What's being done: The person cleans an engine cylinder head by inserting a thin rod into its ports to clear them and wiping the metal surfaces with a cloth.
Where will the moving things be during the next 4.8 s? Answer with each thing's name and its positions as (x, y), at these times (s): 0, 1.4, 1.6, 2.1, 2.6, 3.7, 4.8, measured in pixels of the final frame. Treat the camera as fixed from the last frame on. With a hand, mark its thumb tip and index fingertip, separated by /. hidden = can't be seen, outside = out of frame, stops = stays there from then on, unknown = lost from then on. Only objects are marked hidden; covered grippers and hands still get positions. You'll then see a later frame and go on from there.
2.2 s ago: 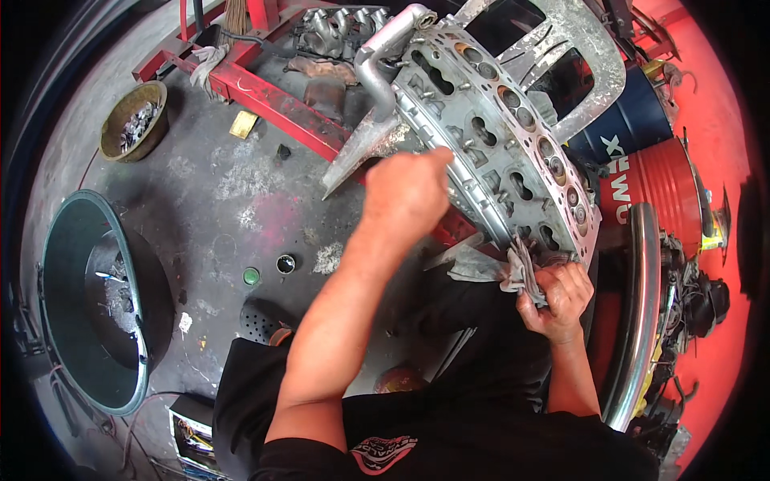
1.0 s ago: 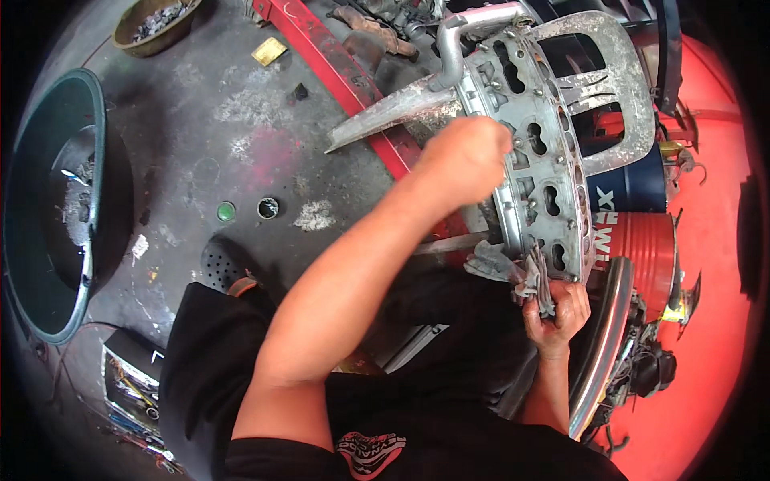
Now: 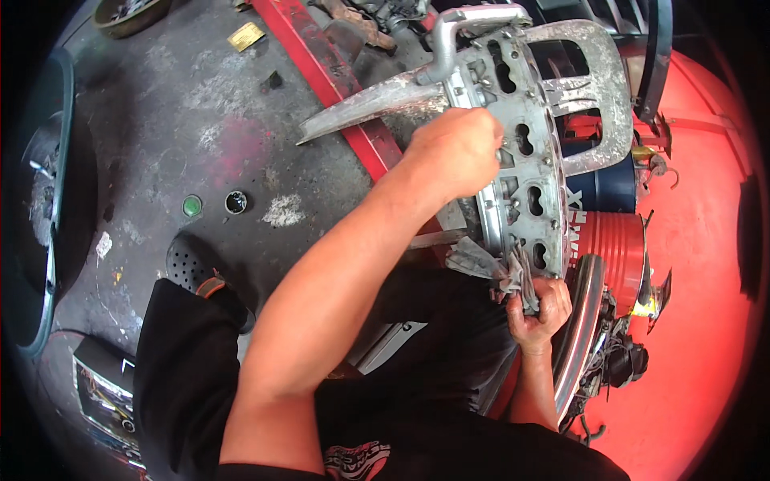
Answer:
thin metal rod: hidden hidden (515, 145) (507, 142) (510, 149) (508, 155) (438, 332)
gray cloth rag: (498, 269) (494, 267) (496, 265) (496, 265) (501, 269) (413, 303) (511, 118)
left hand: (480, 154)/(489, 149) (481, 142)/(484, 143) (480, 161)/(482, 154) (469, 150)/(472, 147) (475, 155)/(477, 150) (466, 192)/(472, 177) (400, 400)/(408, 374)
right hand: (519, 291)/(533, 284) (509, 291)/(529, 284) (510, 292)/(529, 285) (508, 291)/(529, 286) (514, 293)/(530, 289) (431, 290)/(412, 277) (495, 162)/(502, 132)

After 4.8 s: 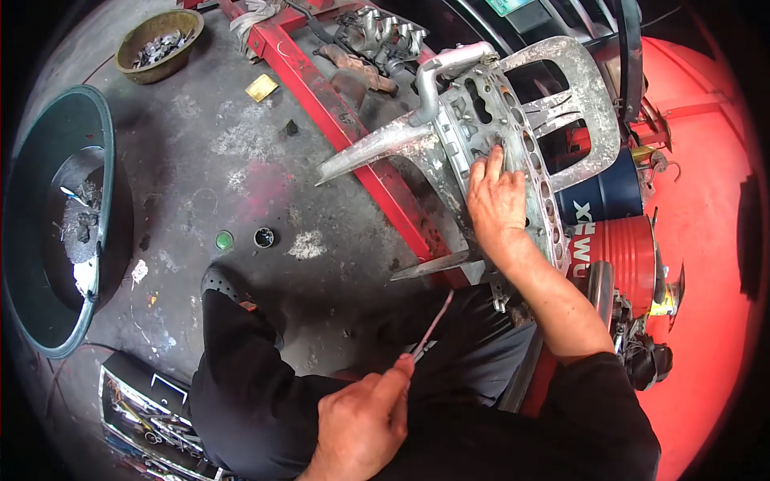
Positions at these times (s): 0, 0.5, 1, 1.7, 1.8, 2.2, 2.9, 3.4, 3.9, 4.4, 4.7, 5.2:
thin metal rod: (433, 325) (455, 342) (445, 334) (458, 345) (455, 344) (463, 339) (471, 346) (460, 261) (445, 190) (483, 168) stops
gray cloth rag: (493, 147) (492, 155) (478, 203) (501, 161) (455, 213) (502, 175) (497, 191) (417, 293) (494, 298) (501, 301) stops
left hand: (405, 385)/(411, 360) (421, 397)/(427, 377) (406, 398)/(412, 375) (413, 408)/(418, 386) (416, 403)/(422, 381) (426, 399)/(429, 376) (428, 408)/(433, 381) (395, 351)/(404, 334) (399, 210)/(417, 190) (437, 178)/(465, 174) (436, 185)/(461, 173) (437, 195)/(461, 184)
right hand: (484, 187)/(488, 161) (488, 185)/(491, 157) (479, 238)/(466, 223) (497, 187)/(491, 164) (476, 230)/(463, 212) (503, 200)/(492, 175) (495, 233)/(477, 223) (428, 266)/(412, 265) (512, 315)/(514, 289) stops

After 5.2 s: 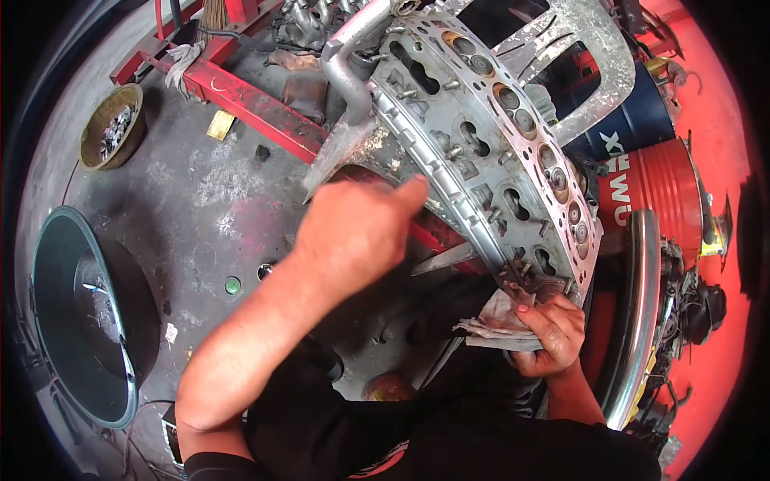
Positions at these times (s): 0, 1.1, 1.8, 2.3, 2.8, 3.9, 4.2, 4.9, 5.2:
thin metal rod: (446, 161) (445, 164) (457, 156) (453, 146) hidden hidden (455, 153) (444, 157) (449, 144)
gray cloth rag: (504, 322) (509, 324) (552, 324) (555, 326) (527, 320) (507, 317) (504, 317) (498, 350) (487, 350)
left hand: (389, 211)/(418, 187) (425, 185)/(434, 177) (431, 176)/(445, 173) (438, 163)/(443, 163) (439, 193)/(439, 192) (427, 192)/(428, 178) (419, 208)/(417, 193) (400, 177)/(403, 176) (405, 162)/(402, 156)
right hand: (514, 330)/(521, 306) (521, 332)/(531, 303) (551, 341)/(573, 303) (551, 341)/(570, 307) (534, 333)/(550, 298) (519, 329)/(526, 303) (518, 334)/(527, 306) (511, 356)/(529, 330) (494, 357)/(518, 339)

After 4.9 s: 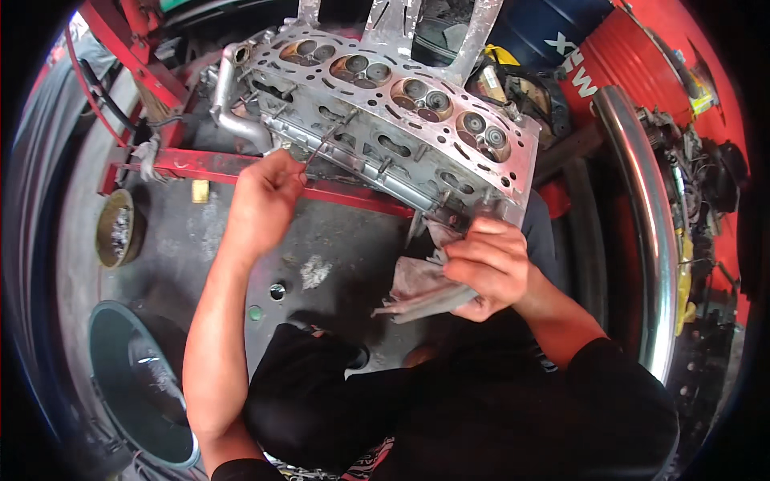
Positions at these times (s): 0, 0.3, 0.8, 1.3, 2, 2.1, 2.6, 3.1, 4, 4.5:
thin metal rod: (322, 144) (321, 132) (327, 131) (305, 134) (290, 145) (265, 153) (248, 159) (265, 135) (254, 112) (279, 122)
gray cloth rag: (423, 289) (418, 292) (415, 281) (421, 272) (315, 184) (301, 146) (337, 158) (415, 224) (429, 222) (431, 222)
left hand: (295, 177)/(296, 176) (290, 165)/(287, 162) (295, 164)/(296, 158) (287, 166)/(285, 161) (277, 176)/(275, 172) (260, 182)/(257, 178) (242, 188)/(241, 181) (249, 185)/(249, 177) (245, 161)/(248, 144) (264, 172)/(271, 154)
right hand: (445, 291)/(450, 259) (441, 298)/(442, 271) (441, 289)/(442, 262) (445, 282)/(447, 253) (359, 188)/(332, 165) (337, 156)/(317, 134) (375, 172)/(357, 148) (462, 224)/(425, 196) (470, 218)/(434, 187) (471, 220)/(439, 192)

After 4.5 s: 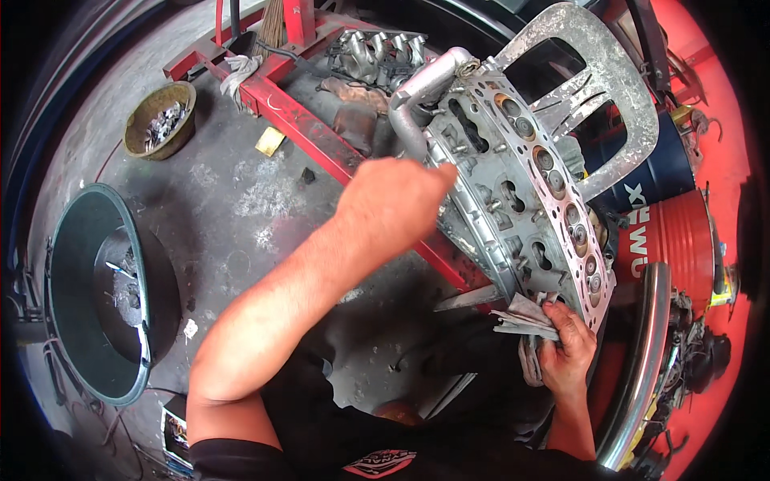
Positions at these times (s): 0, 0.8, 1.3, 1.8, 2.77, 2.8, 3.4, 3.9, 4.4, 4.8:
thin metal rod: (463, 161) (457, 152) (451, 152) (459, 146) hidden hidden (436, 127) (431, 133) (389, 138) (354, 144)
gray cloth rag: (526, 323) (524, 324) (525, 324) (520, 321) (534, 322) (533, 321) (542, 324) (542, 323) (489, 252) (466, 115)
left hand: (418, 196)/(432, 183) (413, 183)/(424, 174) (412, 180)/(417, 170) (428, 173)/(430, 167) (414, 137)/(410, 139) (404, 131)/(399, 136) (418, 159)/(417, 156) (416, 162)/(416, 159) (365, 166)/(369, 162) (344, 165)/(342, 162)
right hand: (553, 336)/(550, 307) (554, 336)/(551, 306) (551, 335)/(551, 307) (544, 335)/(545, 309) (557, 333)/(556, 306) (556, 332)/(556, 306) (560, 332)/(563, 305) (562, 333)/(562, 306) (535, 257)/(504, 226) (491, 145)/(488, 136)

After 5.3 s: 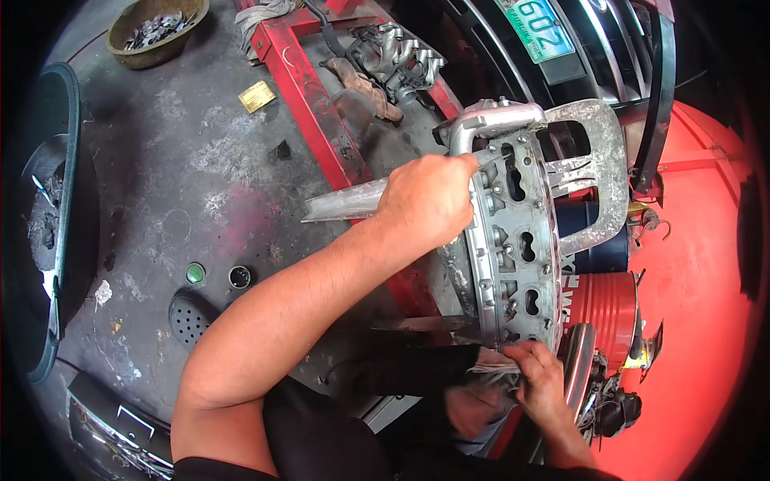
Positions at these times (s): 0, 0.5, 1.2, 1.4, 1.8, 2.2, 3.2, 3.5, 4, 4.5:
gray cloth rag: (484, 387) (492, 364) (492, 369) (493, 369) (491, 368) (491, 367) (485, 370) (486, 369) (477, 363) (485, 367)
left hand: (456, 188)/(458, 179) (460, 182)/(456, 178) (466, 198)/(469, 173) (469, 173)/(469, 166) (465, 211)/(471, 195) (477, 214)/(471, 207) (484, 204)/(479, 200) (483, 206)/(479, 202) (483, 206)/(480, 201) (474, 196)/(475, 186)
right hand: (517, 378)/(505, 357) (513, 374)/(520, 353) (507, 370)/(520, 352) (513, 370)/(521, 354) (516, 375)/(521, 358) (517, 374)/(522, 359) (513, 377)/(519, 363) (509, 373)/(522, 362) (501, 376)/(513, 362) (496, 375)/(515, 360)

